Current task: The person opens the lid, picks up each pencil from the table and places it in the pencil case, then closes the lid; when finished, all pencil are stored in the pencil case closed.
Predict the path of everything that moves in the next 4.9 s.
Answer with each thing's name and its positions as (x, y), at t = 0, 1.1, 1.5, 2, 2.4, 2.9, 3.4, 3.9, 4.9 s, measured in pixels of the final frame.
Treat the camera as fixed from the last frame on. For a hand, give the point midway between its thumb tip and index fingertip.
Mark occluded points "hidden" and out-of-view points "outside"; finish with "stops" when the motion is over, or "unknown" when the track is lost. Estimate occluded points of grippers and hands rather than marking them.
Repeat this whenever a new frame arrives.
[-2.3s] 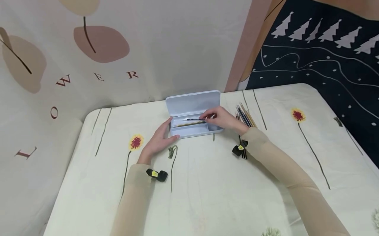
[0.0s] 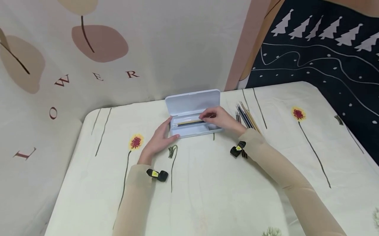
yellow striped pencil: (253, 123) (253, 123) (253, 123) (253, 123) (253, 123) (253, 123) (255, 129) (257, 127) (242, 119)
right hand: (197, 119) (216, 119) (228, 118) (243, 118) (250, 119) (252, 120) (250, 121) (250, 119) (238, 114)

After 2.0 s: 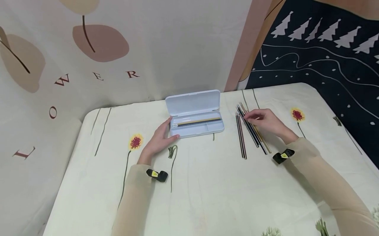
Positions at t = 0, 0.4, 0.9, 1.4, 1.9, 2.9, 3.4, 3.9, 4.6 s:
yellow striped pencil: (257, 129) (257, 129) (257, 129) (256, 128) (257, 126) (246, 118) (233, 115) (223, 114) (210, 115)
right hand: (242, 118) (249, 120) (252, 121) (250, 121) (250, 120) (238, 115) (226, 113) (216, 113) (203, 114)

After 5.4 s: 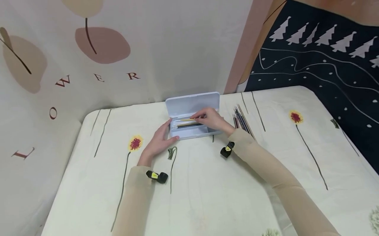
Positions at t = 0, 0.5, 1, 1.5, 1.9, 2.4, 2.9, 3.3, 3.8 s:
right hand: (189, 119) (184, 119) (184, 121) (192, 118) (200, 117) (211, 117) (224, 117) (233, 117) (240, 118)

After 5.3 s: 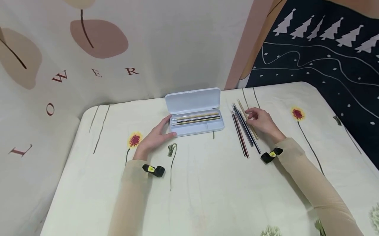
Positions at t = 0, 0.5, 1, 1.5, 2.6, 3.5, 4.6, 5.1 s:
pale yellow striped pencil: (248, 120) (249, 117) (248, 116) (244, 118) (224, 119) (205, 118) (196, 119) (197, 117)
right hand: (242, 116) (245, 113) (246, 115) (243, 119) (225, 120) (205, 118) (192, 118) (194, 115)

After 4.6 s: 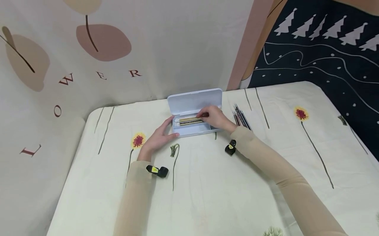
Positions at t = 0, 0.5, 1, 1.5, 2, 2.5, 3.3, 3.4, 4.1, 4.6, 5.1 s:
dark blue striped pencil: (244, 119) (244, 119) (244, 119) (244, 119) (244, 119) (244, 119) (244, 119) (245, 130) (245, 129) (247, 122) (241, 120)
right hand: (194, 118) (196, 116) (205, 116) (221, 114) (235, 115) (245, 119) (244, 124) (243, 124) (241, 122) (242, 119) (237, 118)

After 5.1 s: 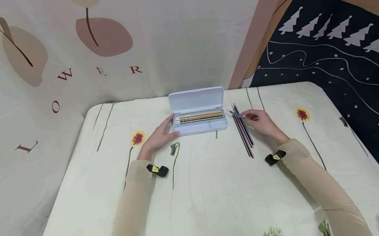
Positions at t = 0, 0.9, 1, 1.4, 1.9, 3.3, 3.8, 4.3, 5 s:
dark blue striped pencil: (246, 120) (228, 115) (225, 115) (214, 116) (202, 115) (199, 121) stops
right hand: (238, 118) (221, 114) (218, 114) (207, 115) (196, 115) (195, 119) (204, 119) (220, 116) (235, 116)

